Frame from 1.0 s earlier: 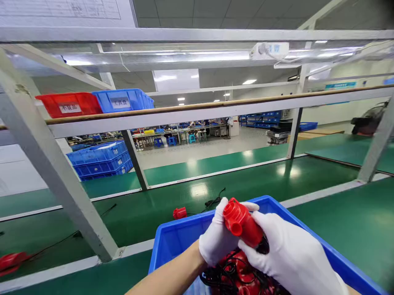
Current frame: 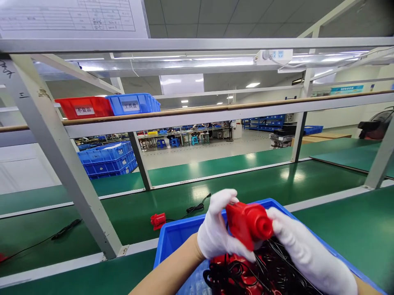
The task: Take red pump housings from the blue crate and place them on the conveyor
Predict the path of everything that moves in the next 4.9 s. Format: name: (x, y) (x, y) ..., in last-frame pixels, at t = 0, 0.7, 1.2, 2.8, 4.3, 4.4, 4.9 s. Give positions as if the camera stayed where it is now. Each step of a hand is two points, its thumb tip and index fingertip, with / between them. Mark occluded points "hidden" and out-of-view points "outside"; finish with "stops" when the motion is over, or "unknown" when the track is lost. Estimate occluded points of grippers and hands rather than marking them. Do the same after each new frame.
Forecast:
red pump housing with black cord: (248, 225) (285, 172) (282, 223) (237, 180) hidden hidden (165, 228)
red pump housing with black cord: hidden hidden hidden hidden hidden outside (235, 220)
left hand: (249, 257)/(230, 192) (246, 275)/(260, 251) (216, 217)/(217, 222) (261, 255)/(248, 247) (213, 191)/(218, 193) (211, 189)/(216, 192) (227, 194)/(251, 205)
right hand: (272, 221)/(256, 231) (314, 155)/(290, 166) (292, 204)/(303, 235) (235, 173)/(239, 174) outside outside (244, 191)/(249, 194)

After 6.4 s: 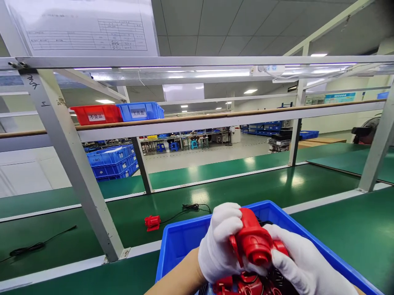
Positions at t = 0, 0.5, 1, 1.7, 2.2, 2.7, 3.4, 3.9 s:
red pump housing with black cord: (254, 238) (274, 149) (257, 185) (161, 214) stops
red pump housing with black cord: hidden hidden hidden outside outside (231, 212) (228, 202) (230, 206)
left hand: (269, 273)/(242, 227) (245, 225)/(225, 193) (219, 201)/(210, 186) (216, 198)/(211, 189) (213, 196)/(210, 188) (199, 193)/(207, 191) (226, 204)/(228, 196) (224, 203)/(228, 194)
right hand: (265, 249)/(258, 254) (289, 150)/(285, 159) (256, 187)/(260, 186) (221, 286)/(228, 282) outside (249, 196)/(250, 207) (256, 206)/(251, 206) (248, 218)/(247, 212)

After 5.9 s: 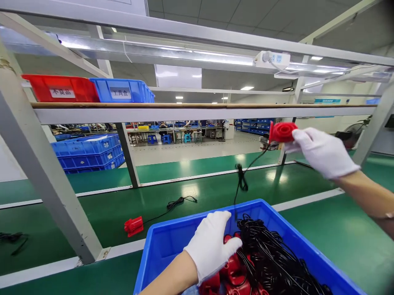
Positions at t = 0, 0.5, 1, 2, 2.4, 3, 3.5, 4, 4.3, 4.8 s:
red pump housing with black cord: (282, 133) (252, 186) hidden hidden hidden (181, 210) stops
red pump housing with black cord: hidden hidden hidden (220, 244) (222, 237) (233, 229) (245, 262) hidden (303, 127) (260, 193)
left hand: (238, 241)/(230, 215) (227, 232)/(224, 218) (213, 202)/(213, 195) (210, 207)/(240, 220) (210, 204)/(237, 218) (230, 227)/(229, 212) (247, 254)/(222, 218) (233, 225)/(234, 209) (231, 218)/(226, 205) (219, 208)/(218, 203)
right hand: (293, 134)/(287, 142) (250, 184)/(253, 183) (218, 201)/(223, 201) (232, 226)/(234, 208) (233, 249)/(232, 223) (248, 248)/(248, 243) (267, 285)/(248, 256) (283, 185)/(266, 197) (311, 126)/(302, 132) (257, 190)/(262, 192)

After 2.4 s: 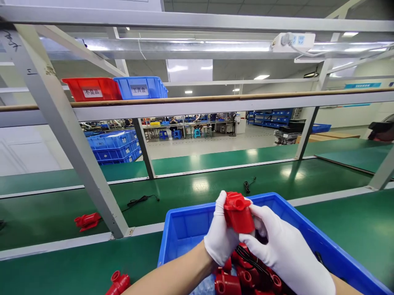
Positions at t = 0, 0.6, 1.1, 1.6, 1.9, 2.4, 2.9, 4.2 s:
red pump housing with black cord: (238, 213) (248, 207) (259, 235) hidden (325, 113) (274, 183) (257, 197) (257, 197)
left hand: (223, 191)/(250, 205) (244, 210)/(242, 198) (259, 235)/(236, 201) (246, 212)/(246, 198) (243, 206)/(238, 194) (232, 196)/(230, 193) (222, 190)/(221, 185) unknown
right hand: (245, 232)/(244, 209) (260, 230)/(260, 227) (278, 260)/(261, 234) (299, 174)/(279, 186) (336, 114)/(324, 121) (270, 183)/(275, 185) unknown

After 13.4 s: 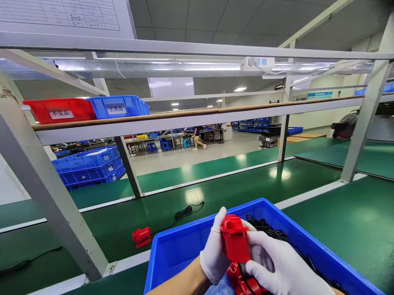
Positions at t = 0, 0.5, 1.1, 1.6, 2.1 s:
red pump housing with black cord: (235, 238) (243, 234) (259, 215) (268, 145) hidden
left hand: (223, 206)/(245, 231) (241, 236)/(239, 224) (250, 238)/(231, 205) (236, 217)/(230, 199) unknown
right hand: (250, 264)/(238, 244) (259, 256)/(260, 257) (277, 218)/(268, 222) (272, 143)/(275, 147) unknown

